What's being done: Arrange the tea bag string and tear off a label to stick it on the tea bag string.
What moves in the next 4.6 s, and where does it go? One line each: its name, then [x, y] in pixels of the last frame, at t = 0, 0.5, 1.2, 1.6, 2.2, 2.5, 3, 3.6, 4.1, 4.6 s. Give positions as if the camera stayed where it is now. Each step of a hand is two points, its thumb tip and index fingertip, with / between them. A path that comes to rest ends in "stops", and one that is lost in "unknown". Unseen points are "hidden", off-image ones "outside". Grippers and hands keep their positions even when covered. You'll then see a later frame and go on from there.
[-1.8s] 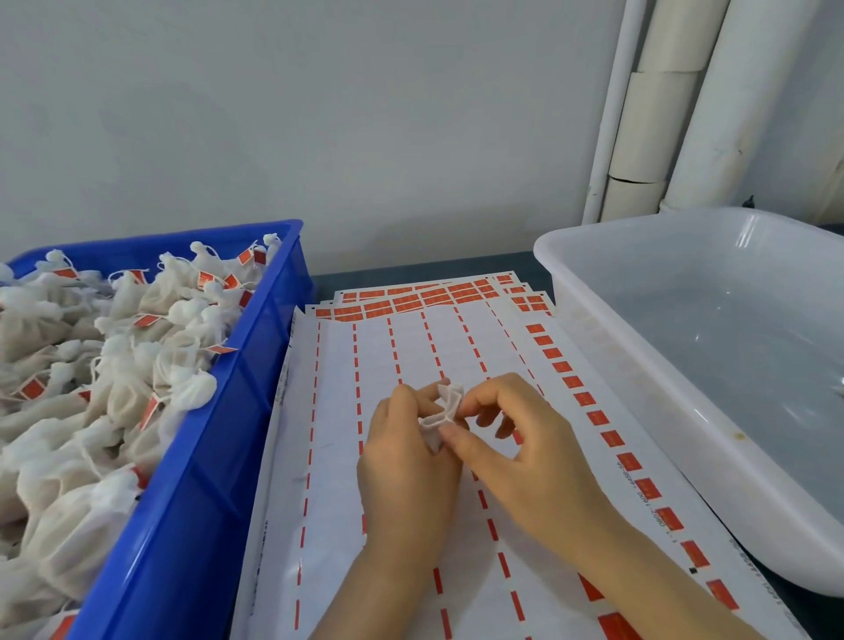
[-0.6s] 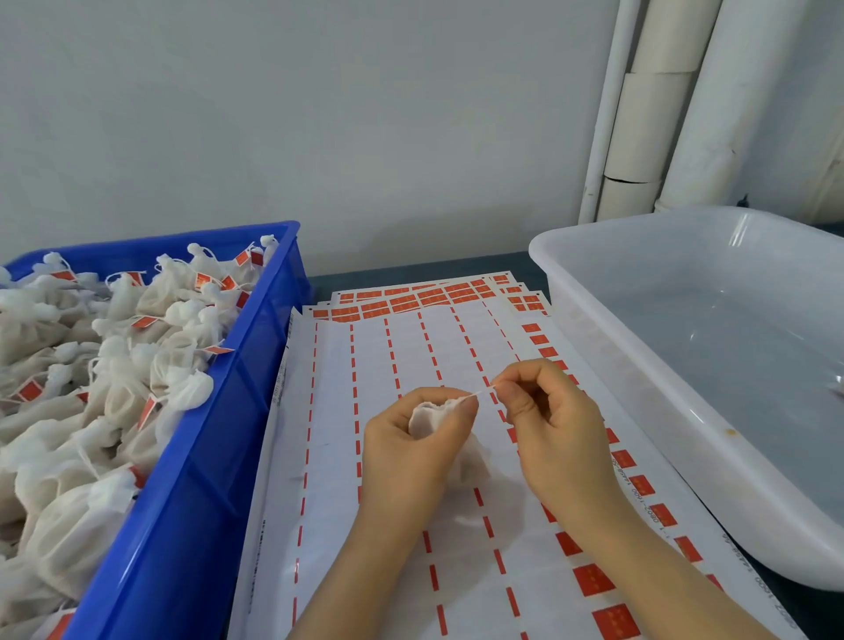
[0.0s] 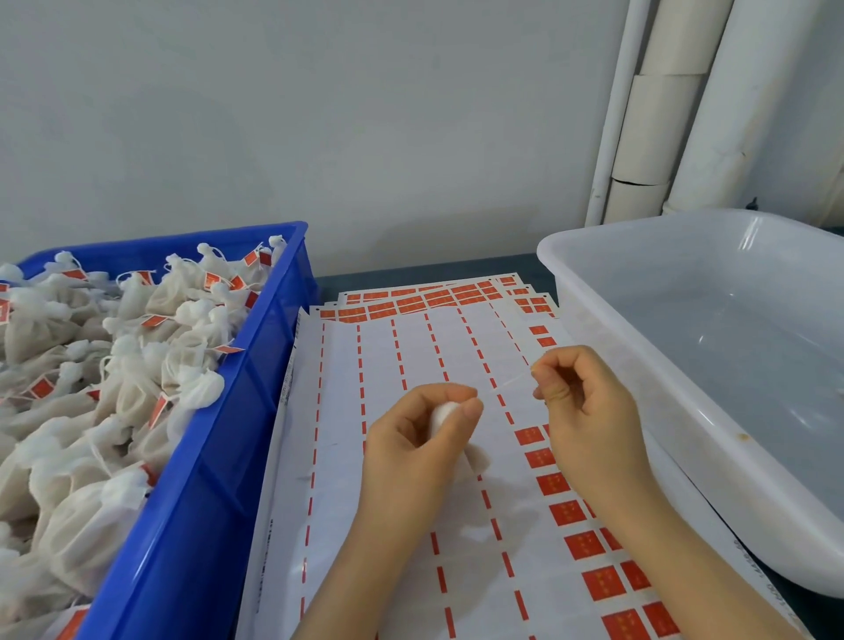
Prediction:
white drawstring tea bag: [455, 433] [458, 450] [461, 456] [457, 447] [452, 453] [456, 448] [437, 430] [479, 425] [440, 430] [455, 434]
left hand: [476, 394]/[474, 382] [469, 392]/[485, 394] [484, 416]/[473, 370] [496, 420]/[482, 397] [477, 408]/[480, 411] [479, 430]/[482, 423] [459, 422]/[456, 394] [496, 442]/[466, 438] [444, 394]/[474, 419] [460, 446]/[455, 437]
right hand: [532, 368]/[530, 372] [466, 414]/[464, 363] [470, 414]/[449, 403] [477, 406]/[470, 424] [482, 403]/[497, 453] [500, 387]/[545, 436] [478, 421]/[475, 423] [511, 392]/[485, 390] [462, 469]/[456, 472] [457, 479]/[462, 476]

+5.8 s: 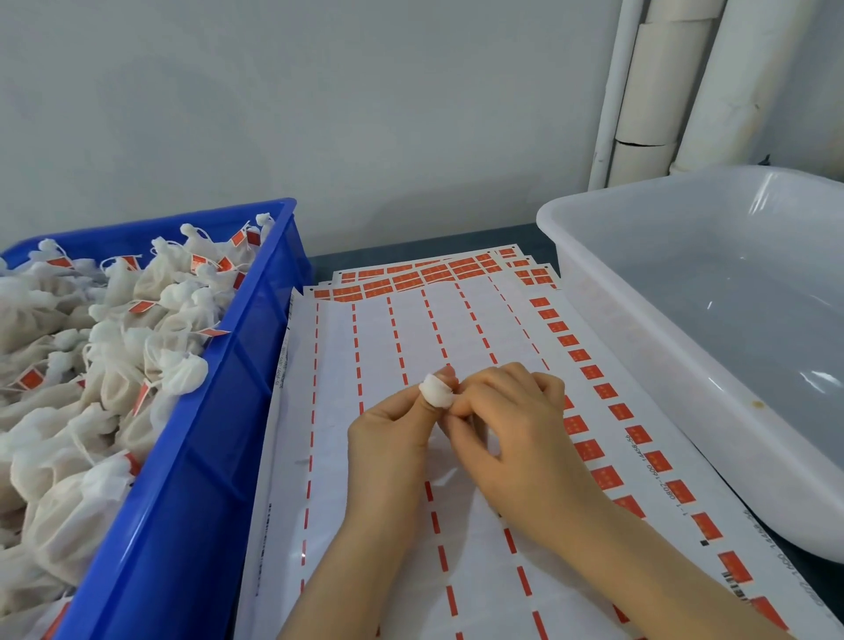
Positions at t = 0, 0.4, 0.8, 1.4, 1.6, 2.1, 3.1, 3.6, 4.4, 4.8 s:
white drawstring tea bag: [438, 393] [464, 418] [484, 449] [474, 452] [478, 444] [472, 451] [466, 454] [478, 454] [487, 451] [477, 448]
left hand: [449, 376]/[459, 363] [450, 378]/[476, 380] [480, 403]/[498, 400] [470, 396]/[491, 403] [460, 389]/[482, 400] [455, 382]/[469, 392] [451, 369]/[498, 391] [534, 431]/[509, 381] [535, 451]/[509, 382] [527, 445]/[496, 380]
right hand: [443, 418]/[448, 420] [464, 394]/[458, 385] [478, 395]/[472, 386] [447, 407]/[456, 392] [464, 390]/[471, 383] [473, 396]/[467, 390] [490, 378]/[468, 395] [506, 377]/[502, 386] [557, 381]/[569, 362] [553, 334]/[534, 350]

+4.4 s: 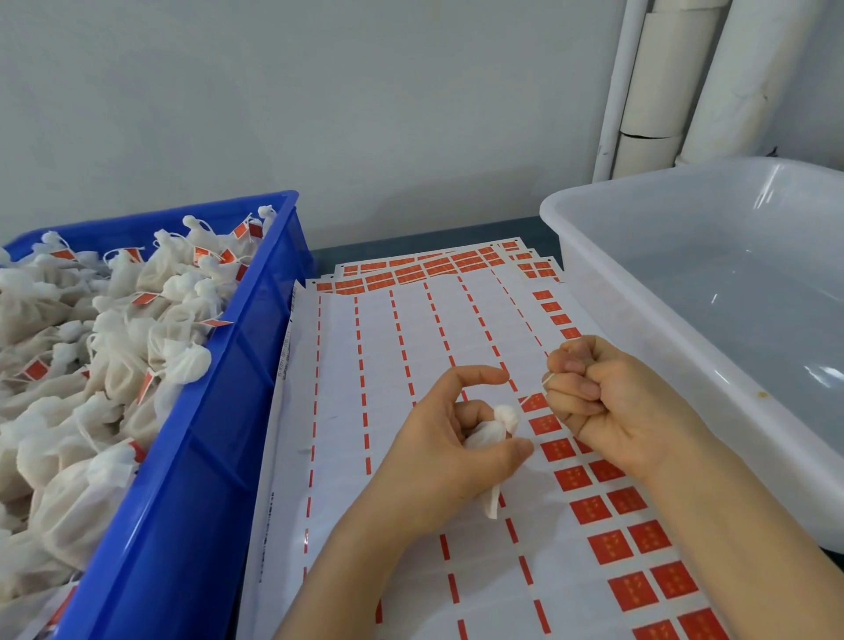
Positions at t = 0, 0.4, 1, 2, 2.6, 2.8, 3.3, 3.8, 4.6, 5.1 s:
white drawstring tea bag: [489, 442] [480, 439] [490, 441] [500, 507] [497, 504] [497, 506] [497, 508] stops
left hand: [537, 441]/[512, 373] [529, 435]/[498, 371] [532, 451]/[505, 397] [489, 393]/[495, 375] [450, 374]/[457, 365] [464, 381]/[467, 371] [484, 391]/[483, 387] [484, 391]/[479, 387] [487, 398]/[483, 385] [488, 393]/[487, 389]
right hand: [560, 372]/[571, 353] [556, 326]/[537, 341] [558, 324]/[542, 346] [516, 345]/[513, 336] [506, 411]/[517, 366] [503, 410]/[516, 368] [506, 405]/[515, 379] [511, 396]/[512, 384] [501, 398]/[499, 376] [512, 416]/[510, 388]

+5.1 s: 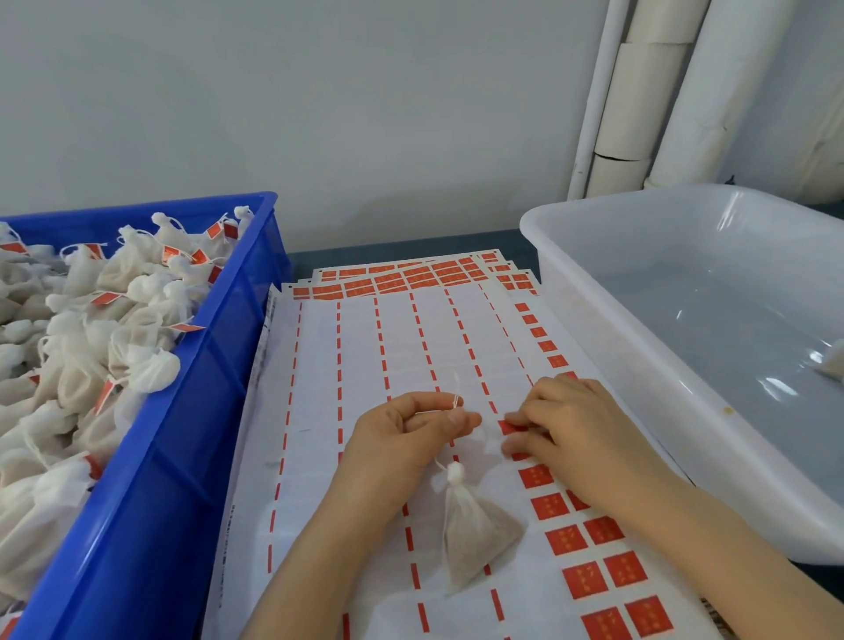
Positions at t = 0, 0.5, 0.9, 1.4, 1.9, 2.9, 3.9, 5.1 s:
small red label: [513, 426] [513, 426] [521, 434] [520, 428] [546, 406] [478, 379] [439, 384] [447, 389]
left hand: [468, 405]/[466, 402] [466, 409]/[465, 401] [467, 410]/[466, 403] [473, 410]/[473, 404] [446, 391]/[460, 386] [428, 365]/[447, 369] [448, 379]/[462, 370] [453, 380]/[473, 370]
right hand: [490, 428]/[488, 399] [502, 463]/[490, 400] [489, 445]/[500, 429] [501, 427]/[502, 412] [534, 394]/[538, 395] [494, 369]/[490, 378] [455, 388]/[452, 331] [456, 375]/[462, 372]

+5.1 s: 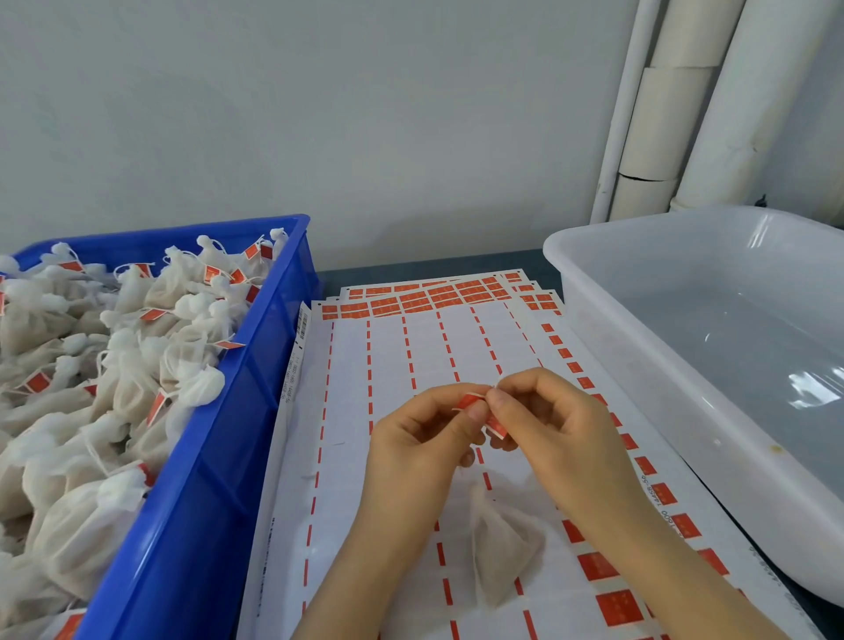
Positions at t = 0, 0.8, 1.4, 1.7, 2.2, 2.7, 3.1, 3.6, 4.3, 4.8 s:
white drawstring tea bag: [501, 544] [484, 534] [471, 523] [473, 524] [468, 523] [468, 518] stops
small red label: [484, 413] [487, 412] [491, 407] [491, 408] [472, 400] [469, 388] [472, 389] [471, 381] [476, 383] [477, 385]
left hand: [481, 400]/[500, 391] [492, 409]/[460, 391] [496, 423]/[490, 386] [491, 416]/[493, 389] [477, 401]/[481, 387] [469, 391]/[484, 378] stops
right hand: [484, 395]/[490, 393] [485, 390]/[489, 389] [503, 390]/[500, 388] [496, 396]/[500, 396] [484, 395]/[494, 346] [485, 401]/[498, 354] [480, 394]/[504, 350] [481, 399]/[501, 347] [483, 387]/[520, 364] [485, 382]/[523, 364]

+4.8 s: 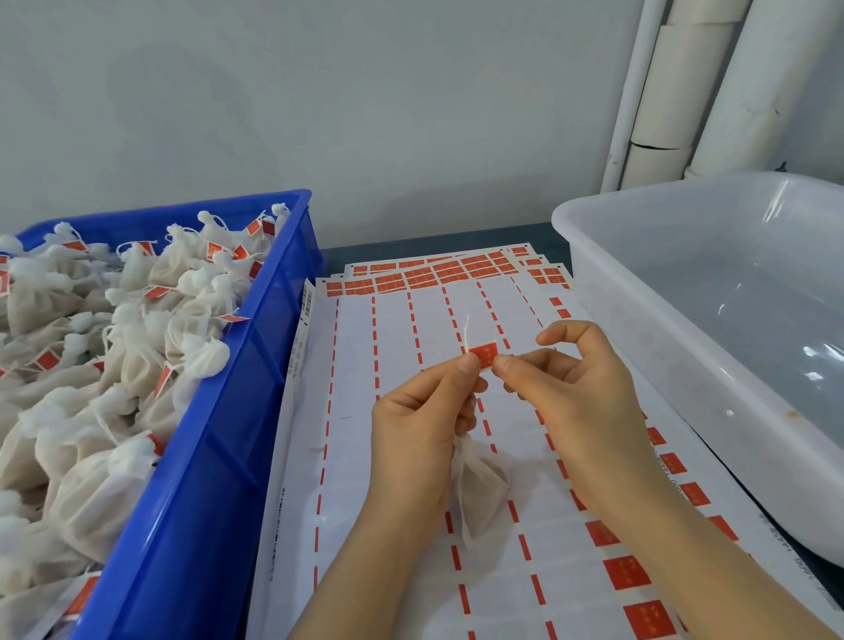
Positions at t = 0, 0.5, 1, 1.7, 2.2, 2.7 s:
white drawstring tea bag: [480, 486] [475, 486] [481, 488] [474, 488] [469, 486] [462, 471]
small red label: [484, 355] [487, 362] [474, 380] [472, 373] [450, 380] [410, 382]
left hand: [475, 358]/[490, 354] [480, 360]/[482, 348] [465, 364]/[477, 367] [461, 360]/[474, 362] [432, 368]/[443, 378] [376, 341]/[422, 346]
right hand: [492, 353]/[531, 333] [492, 357]/[497, 352] [476, 370]/[480, 367] [473, 367]/[480, 363] [431, 404]/[433, 388] [453, 406]/[441, 414]

